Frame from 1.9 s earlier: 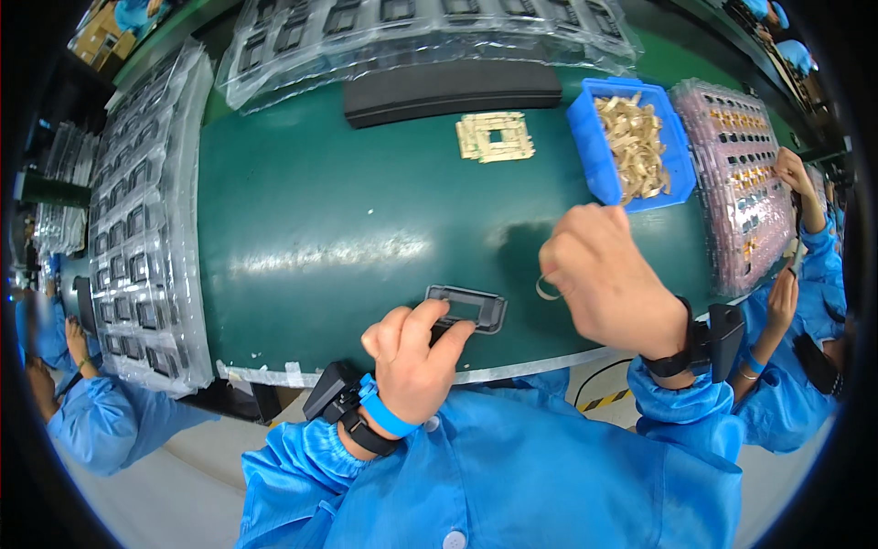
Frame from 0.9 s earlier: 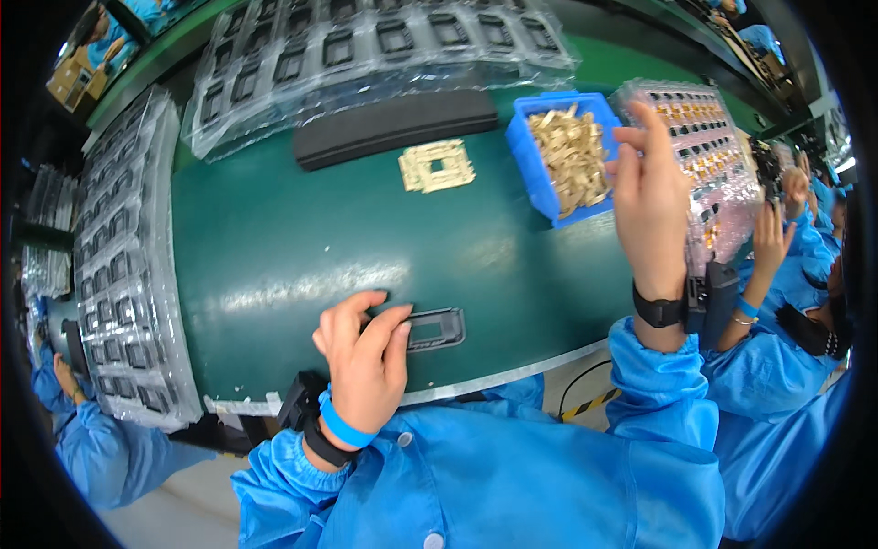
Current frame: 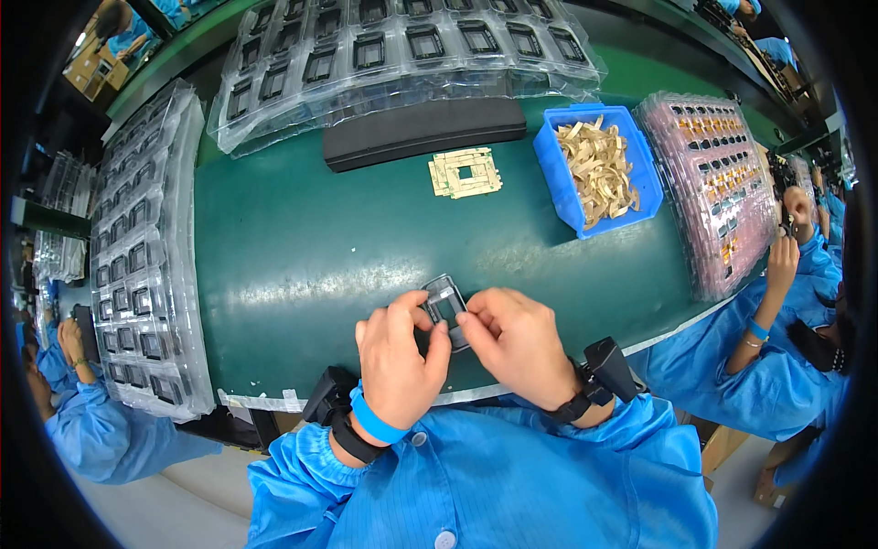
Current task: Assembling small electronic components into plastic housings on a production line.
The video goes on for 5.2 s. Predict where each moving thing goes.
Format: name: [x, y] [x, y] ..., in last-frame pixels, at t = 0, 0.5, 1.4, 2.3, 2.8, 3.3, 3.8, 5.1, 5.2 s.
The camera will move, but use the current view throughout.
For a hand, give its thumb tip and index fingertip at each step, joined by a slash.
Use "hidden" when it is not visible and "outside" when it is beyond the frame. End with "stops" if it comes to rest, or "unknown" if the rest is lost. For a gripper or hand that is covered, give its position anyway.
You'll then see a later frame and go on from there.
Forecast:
left hand: [440, 334]/[424, 299] [444, 336]/[422, 288] [463, 354]/[447, 328] [458, 354]/[427, 307] [450, 349]/[417, 290] [458, 346]/[420, 280] [456, 350]/[413, 279] stops
right hand: [469, 314]/[480, 313] [474, 307]/[467, 287] [467, 306]/[481, 296] [609, 195]/[618, 191] [625, 161]/[634, 160] [488, 333]/[454, 322] [482, 318]/[452, 321] [505, 326]/[472, 318] [511, 323]/[477, 313]

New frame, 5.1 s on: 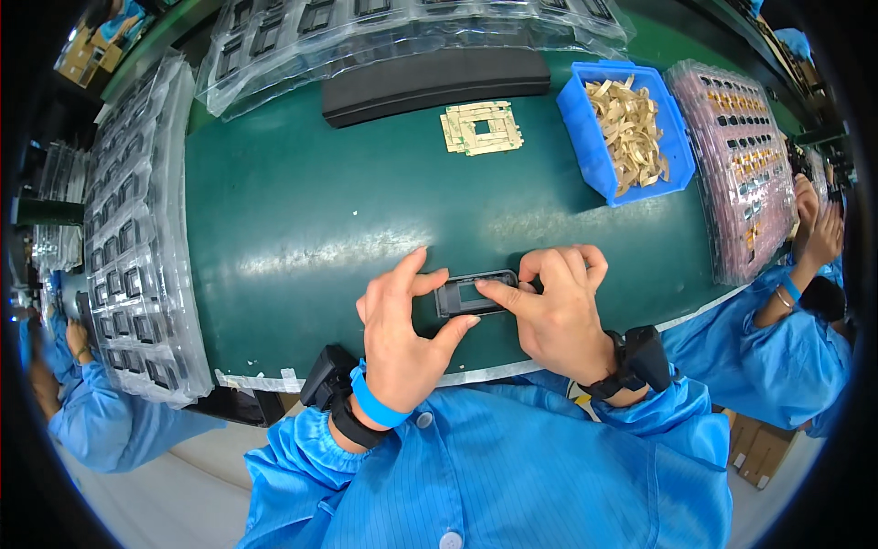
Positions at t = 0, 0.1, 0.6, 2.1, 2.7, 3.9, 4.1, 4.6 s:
black plastic housing: [476, 294] [475, 292] [475, 291] [472, 291] [548, 70] outside stops
black plastic housing: hidden hidden hidden hidden outside outside outside [452, 250]
left hand: [465, 326]/[420, 250] [464, 325]/[420, 251] [465, 324]/[425, 256] [461, 321]/[419, 250] [460, 285]/[390, 196] [476, 278]/[454, 226] [476, 270]/[466, 236] [430, 255]/[433, 245]
right hand: [522, 301]/[487, 292] [528, 297]/[492, 286] [530, 292]/[488, 287] [490, 280]/[492, 277] [565, 76]/[572, 80] outside outside [496, 191]/[496, 193]

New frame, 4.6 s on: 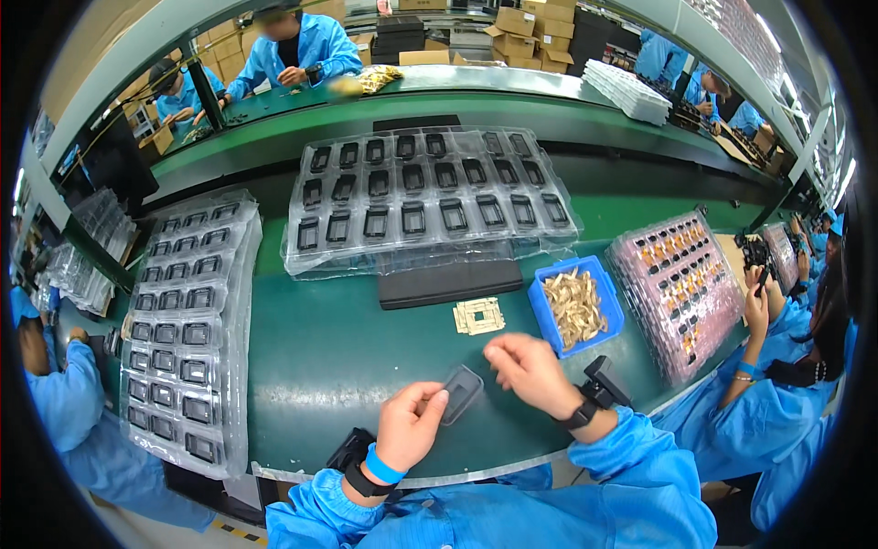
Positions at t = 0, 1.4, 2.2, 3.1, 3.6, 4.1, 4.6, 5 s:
black plastic housing: [460, 394] [467, 430] stops
black adhesive frame with yellow backing: hidden [476, 354] [477, 379] [487, 382] [512, 383] [524, 353] [594, 343] [604, 339]
yellow backing paper strip: hidden hidden hidden [473, 378] [499, 377] [519, 363] [538, 349] [557, 322]
left hand: [444, 399]/[445, 393] [464, 375]/[463, 375] [465, 400]/[466, 402] [469, 398]/[473, 406] [485, 401]/[486, 399] [523, 383]/[521, 382] [535, 360]/[533, 365] [560, 317]/[554, 324]
right hand: [487, 358]/[487, 359] [475, 381]/[483, 373] [486, 394]/[490, 390] [585, 308]/[581, 304] [536, 368]/[528, 374] [534, 392]/[537, 376] [606, 351]/[608, 344] [620, 350]/[623, 343]

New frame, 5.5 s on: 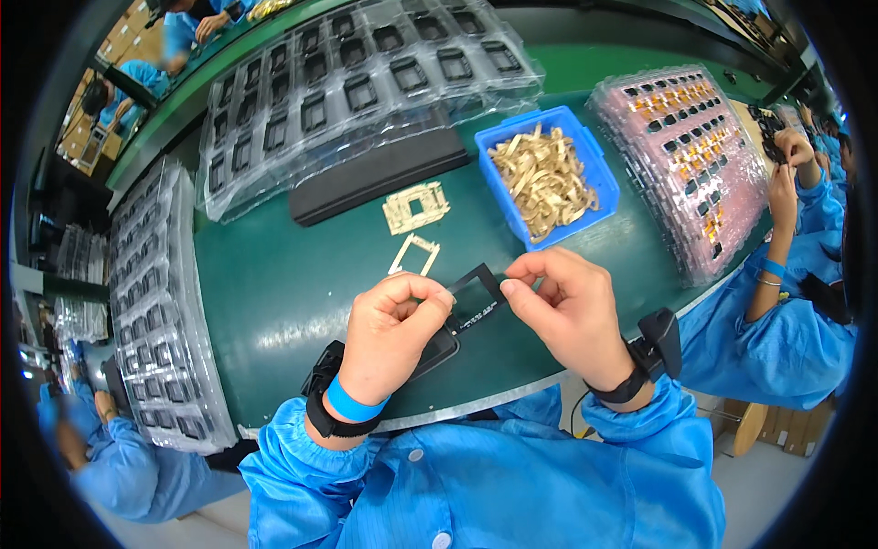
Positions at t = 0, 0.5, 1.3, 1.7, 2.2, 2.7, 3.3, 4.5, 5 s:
black adhesive frame with yellow backing: [472, 299] [445, 338] [437, 353] [437, 354] [434, 356] [431, 357] [438, 351] [438, 355] [427, 350]
left hand: [443, 301]/[449, 303] [428, 390]/[401, 350] [431, 392]/[416, 376] [431, 391]/[418, 376] [431, 392]/[417, 375] [431, 392]/[419, 362] [456, 399]/[415, 364] [429, 336]/[427, 324] [438, 382]/[438, 370]
right hand: [513, 286]/[517, 274] [470, 323]/[473, 326] [456, 350]/[462, 347] [456, 350]/[462, 347] [451, 352]/[458, 347] [450, 352]/[457, 348] [469, 325]/[467, 315] [453, 328]/[460, 331] [465, 346]/[479, 348]

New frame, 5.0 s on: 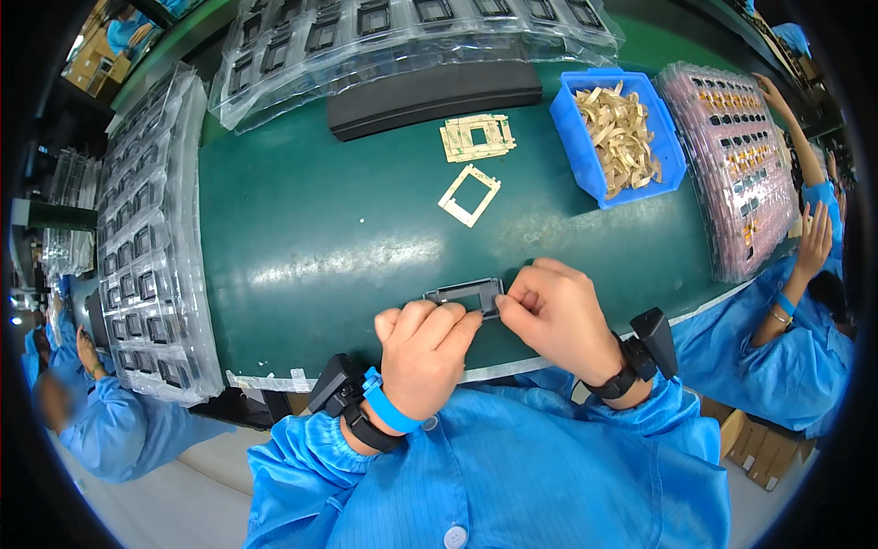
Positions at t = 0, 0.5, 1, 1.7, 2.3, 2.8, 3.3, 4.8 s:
left hand: [470, 339]/[476, 324] [455, 339]/[466, 323] [461, 342]/[469, 321] [455, 339]/[471, 323] [446, 336]/[453, 325] [443, 314]/[435, 294] [440, 295]/[442, 286] [465, 337]/[447, 305]
right hand: [509, 301]/[523, 306] [508, 318]/[482, 298] [453, 307]/[450, 296] [480, 291]/[471, 286] [641, 144]/[642, 130] [648, 136]/[644, 127] [475, 292]/[472, 287] [463, 293]/[471, 277]

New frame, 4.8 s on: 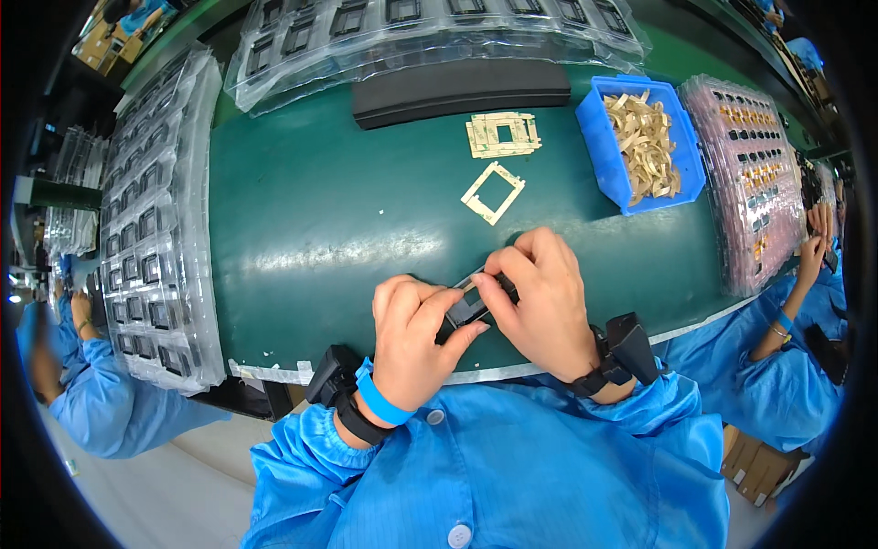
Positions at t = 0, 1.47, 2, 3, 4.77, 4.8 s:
black plastic housing: [476, 298] [475, 294] [492, 285] [501, 279] outside outside
black adhesive frame with yellow backing: [476, 298] [475, 294] [494, 283] hidden hidden hidden
left hand: [478, 334]/[463, 301] [464, 335]/[441, 273] [483, 285]/[479, 270] [485, 273]/[480, 267] [495, 284]/[487, 281] [500, 283]/[493, 279]
right hand: [479, 289]/[489, 274] [675, 142]/[687, 137] [509, 279]/[503, 264] [529, 274]/[534, 271] outside outside

